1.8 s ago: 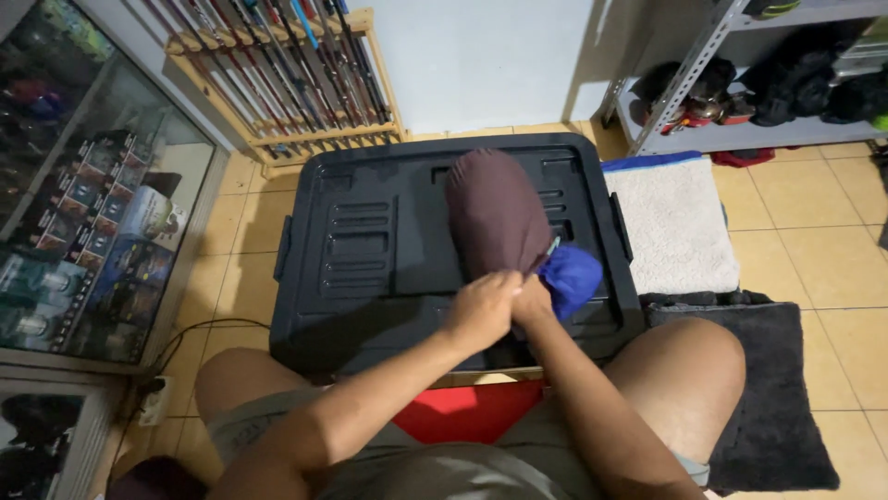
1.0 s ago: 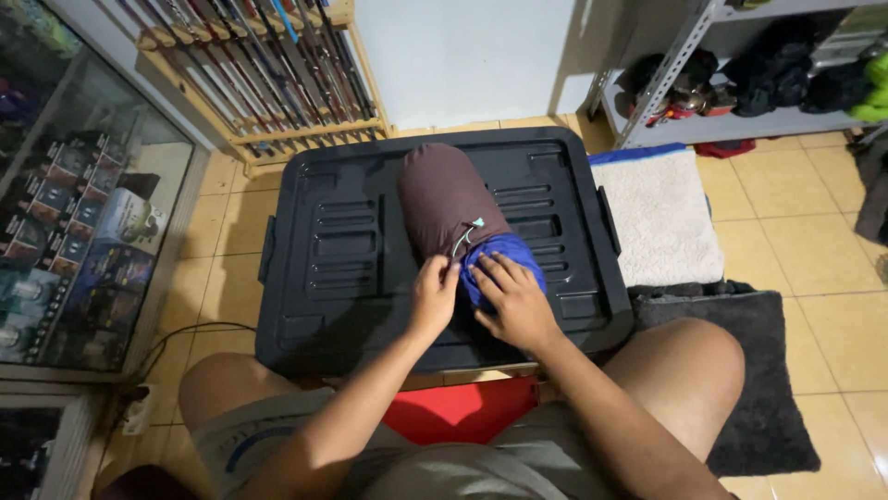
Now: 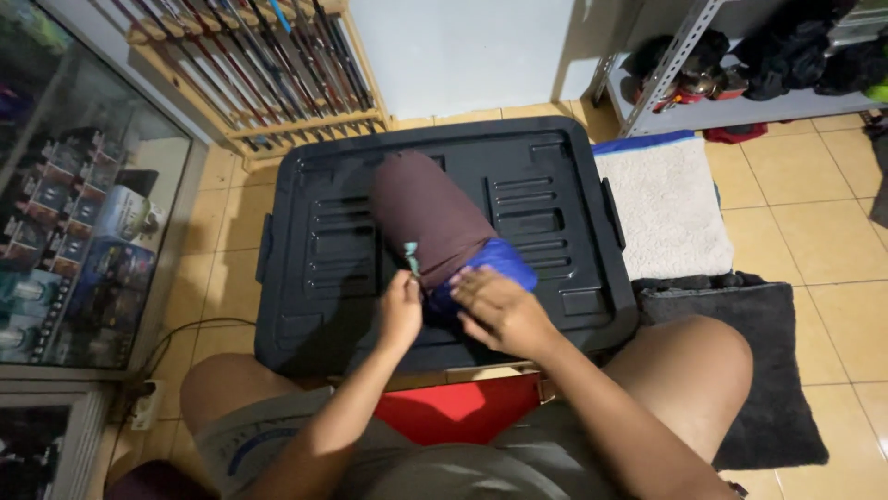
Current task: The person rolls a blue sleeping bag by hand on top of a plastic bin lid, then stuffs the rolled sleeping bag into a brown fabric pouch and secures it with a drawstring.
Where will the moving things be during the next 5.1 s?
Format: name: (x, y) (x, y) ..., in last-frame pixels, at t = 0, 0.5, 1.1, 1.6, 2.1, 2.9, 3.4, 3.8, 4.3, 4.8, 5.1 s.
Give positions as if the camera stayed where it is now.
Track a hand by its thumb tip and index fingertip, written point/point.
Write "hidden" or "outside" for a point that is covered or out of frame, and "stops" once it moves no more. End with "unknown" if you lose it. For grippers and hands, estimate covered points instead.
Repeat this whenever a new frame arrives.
brown drawstring pouch: (429, 218) (425, 210) (505, 202) (456, 217) (472, 195) (496, 209) (471, 211) (468, 185) (477, 199) (468, 221) (423, 247)
blue sleeping bag: (493, 268) (479, 265) (558, 272) (473, 294) (509, 260) (547, 276) (477, 292) (510, 256) (551, 260) (533, 281) (474, 319)
left hand: (413, 280)/(419, 280) (454, 253)/(447, 248) (509, 285)/(509, 284) (428, 301)/(431, 296) (479, 237)/(476, 242) (464, 288)/(467, 287) (434, 290)/(430, 288) (502, 258)/(493, 246) (529, 277)/(540, 264) (475, 305)/(479, 302) (389, 344)/(388, 340)
right hand: (453, 318)/(449, 297) (464, 298)/(459, 269) (465, 289)/(465, 281) (477, 319)/(472, 301) (493, 295)/(487, 269) (483, 307)/(480, 301) (492, 307)/(491, 284) (478, 316)/(478, 272) (487, 302)/(496, 265) (471, 323)/(462, 309) (432, 370)/(441, 364)

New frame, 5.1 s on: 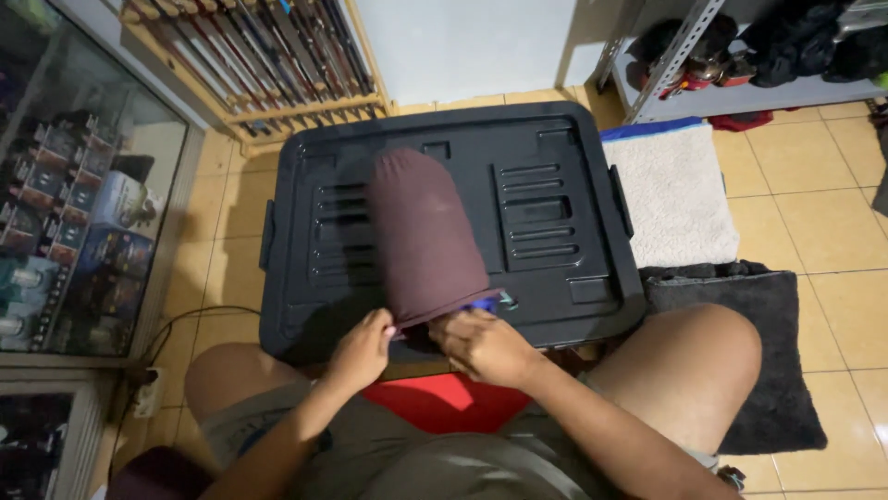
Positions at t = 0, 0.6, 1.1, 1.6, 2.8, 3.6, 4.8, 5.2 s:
brown drawstring pouch: (426, 233) (442, 215) (459, 215) (421, 231) (412, 212) (397, 232) (375, 185) (396, 178)
blue sleeping bag: (479, 306) (490, 298) (532, 287) (496, 280) hidden hidden (460, 234) (455, 246)
left hand: (391, 331)/(390, 328) (461, 289)/(453, 282) (516, 287)/(513, 284) (427, 323)/(424, 318) (504, 242)/(503, 244) (465, 270)/(475, 262) (448, 210)/(452, 204) (443, 257)/(455, 213)
right hand: (436, 357)/(446, 351) (481, 329)/(473, 294) (494, 330)/(496, 297) (471, 324)/(457, 320) (459, 309)/(469, 271) (451, 311)/(448, 299) (536, 286)/(530, 303) (566, 253)/(566, 272)

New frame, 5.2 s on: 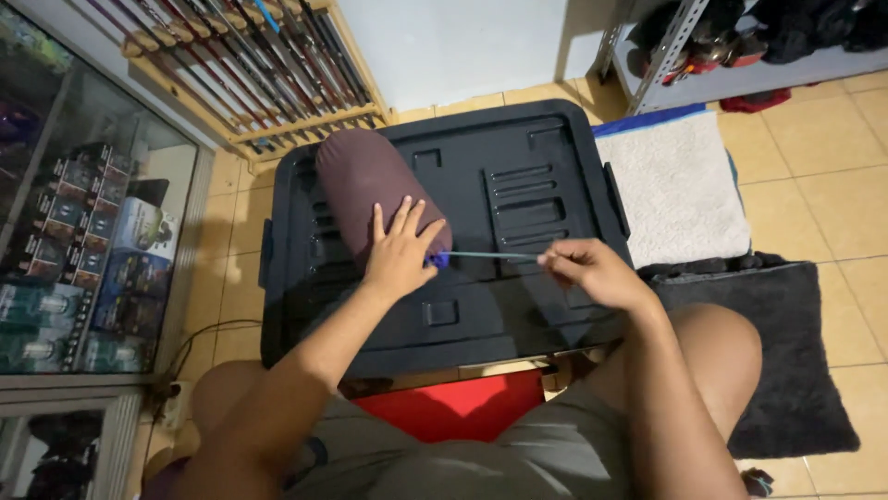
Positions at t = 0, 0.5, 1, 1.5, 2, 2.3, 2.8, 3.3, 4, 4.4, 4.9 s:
brown drawstring pouch: (376, 194) (378, 188) (387, 231) (394, 226) (397, 215) (399, 198) (391, 200) (400, 218) (412, 195) (402, 191) (399, 198)
blue sleeping bag: (440, 258) (452, 263) (463, 267) (473, 271) (483, 258) (469, 255) (475, 255) (482, 254) (462, 255) (454, 259) (444, 262)
left hand: (432, 267)/(441, 223) (438, 217)/(441, 209) (483, 255)/(485, 260) (455, 310)/(485, 245) (474, 257)/(483, 248) (469, 246)/(473, 240) (455, 230)/(465, 215) (474, 269)/(487, 233) (447, 254)/(463, 245) (460, 269)/(472, 249) (440, 257)/(419, 205)
right hand: (548, 261)/(549, 280) (477, 288)/(497, 311) (530, 278)/(545, 296) (521, 276)/(522, 279) (496, 290)/(498, 301) (518, 285)/(523, 307) (478, 323)/(481, 339) (558, 246)/(564, 280) (526, 316)/(528, 338) (532, 327)/(533, 340) (496, 363)/(492, 376)

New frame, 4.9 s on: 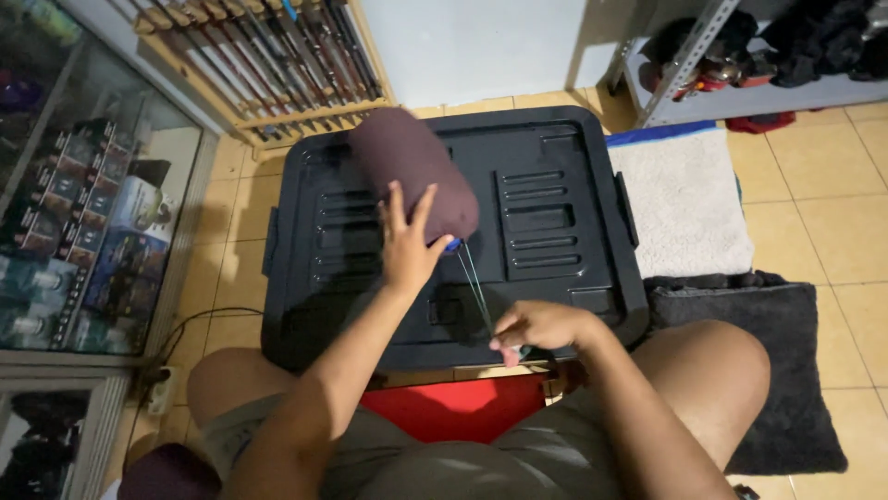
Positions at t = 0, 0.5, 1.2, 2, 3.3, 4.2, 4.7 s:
brown drawstring pouch: (415, 176) (429, 171) (440, 171) (457, 200) (457, 191) (463, 197) (476, 192)
blue sleeping bag: (452, 246) (445, 244) (459, 241) (493, 269) (457, 272) stops
left hand: (448, 242)/(431, 188) (475, 256)/(453, 240) (493, 333)/(503, 349) (479, 335)/(484, 342) (462, 330)/(469, 305) (450, 342)/(457, 337) (466, 341)/(468, 341)
right hand: (500, 345)/(495, 357) (464, 369)/(465, 377) (487, 238)/(488, 246) (505, 287)/(512, 283) (490, 362)/(483, 354) (447, 338)/(443, 338) (461, 308)/(459, 315)

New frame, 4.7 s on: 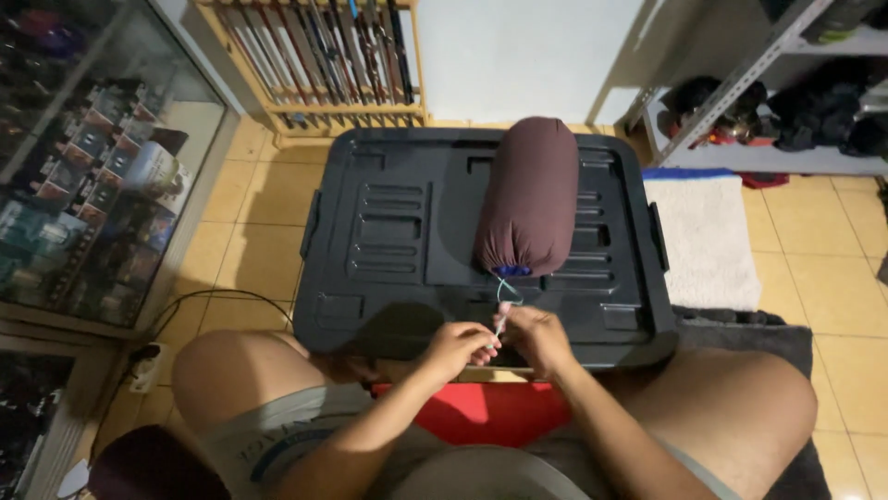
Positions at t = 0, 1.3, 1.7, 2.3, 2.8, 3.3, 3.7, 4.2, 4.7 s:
brown drawstring pouch: (529, 197) (537, 193) (537, 193) (534, 192) (535, 197) (532, 215) (533, 216) (534, 216) (532, 209)
blue sleeping bag: (511, 271) (511, 271) (511, 271) (511, 271) (521, 272) (524, 294) (527, 295) (536, 295) (531, 284)
left hand: (495, 340)/(496, 340) (487, 387)/(475, 397) (496, 344)/(487, 327) (499, 348)/(499, 347) (502, 356)/(498, 357) (497, 382)/(493, 382) (499, 386)/(492, 383) (496, 378)/(489, 378) (492, 378)/(487, 388)
right hand: (498, 306)/(495, 312) (520, 302)/(524, 307) (502, 309)/(506, 322) (500, 313)/(505, 330) (501, 313)/(508, 324) (502, 318)/(511, 325) (500, 324)/(513, 330) (510, 301)/(517, 308) (507, 294)/(507, 302)

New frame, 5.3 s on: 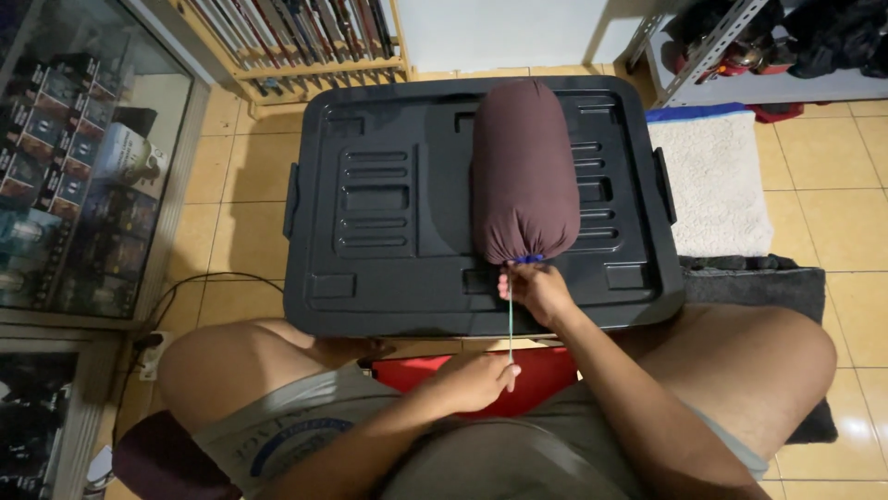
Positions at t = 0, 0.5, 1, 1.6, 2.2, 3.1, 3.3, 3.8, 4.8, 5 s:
brown drawstring pouch: (524, 172) (530, 168) (516, 179) (520, 171) (515, 173) (513, 176) (496, 169) (492, 174) (507, 176) (506, 175)
blue sleeping bag: (527, 258) (533, 254) (506, 264) (529, 257) (514, 258) (511, 260) (500, 250) (503, 257) hidden hidden
left hand: (518, 367)/(507, 392) (488, 349)/(481, 377) (475, 319)/(474, 322) (514, 286)/(514, 295) (492, 281)/(491, 287) (501, 276)/(497, 275) (500, 270)/(495, 268) (499, 273)/(494, 271) (488, 277)/(490, 283) (494, 282)/(497, 289)
right hand: (512, 267)/(504, 269) (522, 262)/(519, 271) (493, 276)/(489, 280) (517, 260)/(507, 264) (494, 283)/(504, 286) (532, 262)/(535, 251) (517, 254)/(530, 239) (520, 262)/(517, 265) (514, 271)/(511, 269) (525, 270)/(522, 264)

